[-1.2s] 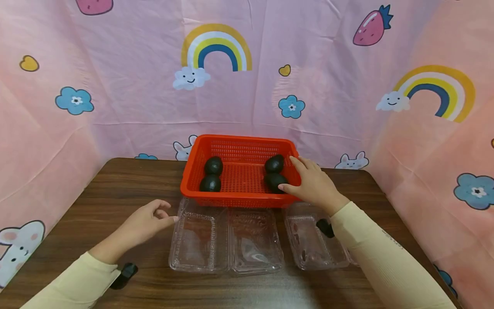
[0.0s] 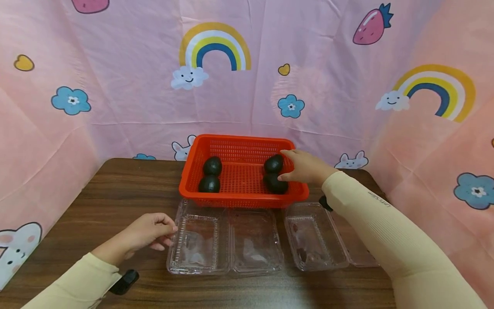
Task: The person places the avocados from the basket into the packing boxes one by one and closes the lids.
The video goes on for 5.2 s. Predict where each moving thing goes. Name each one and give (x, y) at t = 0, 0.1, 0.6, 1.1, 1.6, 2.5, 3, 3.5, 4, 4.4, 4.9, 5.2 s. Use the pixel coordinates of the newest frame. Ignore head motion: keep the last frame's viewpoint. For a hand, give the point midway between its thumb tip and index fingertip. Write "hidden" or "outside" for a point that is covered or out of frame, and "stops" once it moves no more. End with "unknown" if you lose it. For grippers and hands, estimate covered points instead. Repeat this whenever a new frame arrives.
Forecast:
left hand: (169, 230) (169, 230) (170, 233) (172, 234) (173, 235) (175, 237) (175, 238) stops
right hand: (272, 165) (271, 165) (269, 165) (268, 164) (265, 163) (262, 168) (263, 173) (263, 177) (261, 180) (261, 181) (261, 179) (260, 175)

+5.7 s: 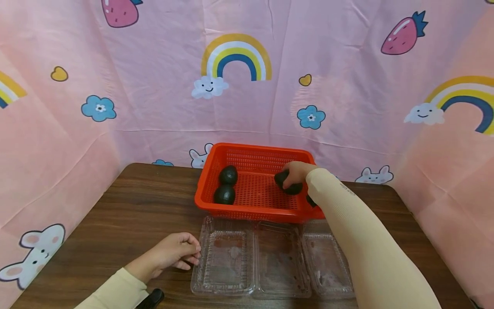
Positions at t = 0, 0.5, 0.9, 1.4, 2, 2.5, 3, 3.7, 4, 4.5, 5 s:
dark green avocado: (288, 182) (286, 176) (283, 171) (279, 168) (276, 173) (272, 189) (259, 205) (248, 226) (241, 234) (233, 246) (229, 252)
right hand: (274, 180) (273, 173) (272, 170) (268, 167) (265, 173) (261, 189) (249, 204) (235, 225) (231, 233) (223, 245) (220, 250)

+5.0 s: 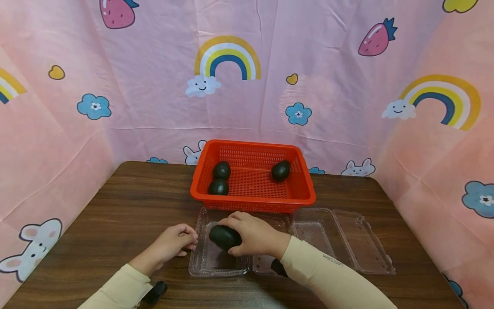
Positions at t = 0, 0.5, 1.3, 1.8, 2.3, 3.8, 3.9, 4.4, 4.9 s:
dark green avocado: (225, 238) (223, 237) (222, 232) (223, 228) (222, 227) (218, 231) stops
right hand: (216, 238) (214, 237) (214, 233) (214, 229) stops

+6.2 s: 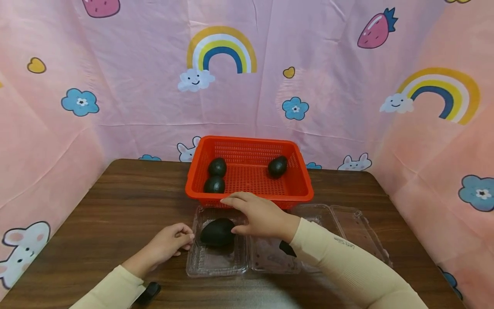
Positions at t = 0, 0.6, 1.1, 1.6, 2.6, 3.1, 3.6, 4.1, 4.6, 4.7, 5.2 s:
right hand: (219, 216) (224, 201) (231, 185) (240, 171) (247, 157) (253, 155) (257, 154) (259, 154) (261, 159) (262, 160) (266, 164)

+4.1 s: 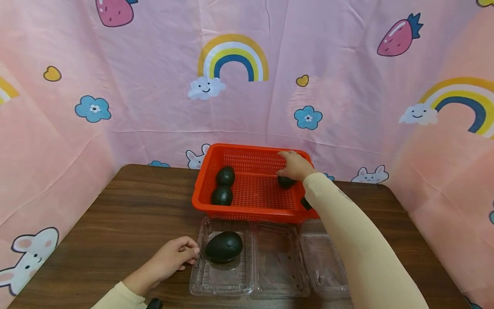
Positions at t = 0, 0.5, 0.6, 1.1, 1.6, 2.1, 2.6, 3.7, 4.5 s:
right hand: (269, 163) (271, 168) (271, 169) (276, 173) (277, 174) (275, 177) stops

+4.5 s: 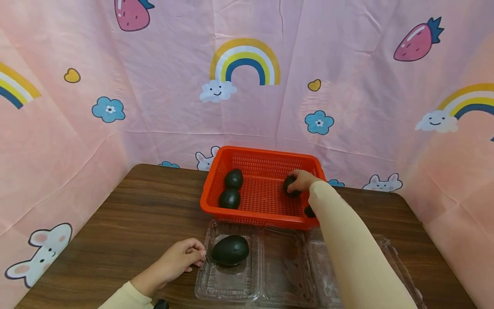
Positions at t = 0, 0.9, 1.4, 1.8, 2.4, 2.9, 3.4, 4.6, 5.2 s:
dark green avocado: (293, 185) (290, 172) (290, 166) (289, 163) (287, 173) (280, 185) (272, 203) (244, 247) (238, 262)
right hand: (280, 182) (278, 168) (278, 162) (277, 160) (275, 171) (270, 185) (262, 205) (234, 248) (227, 263)

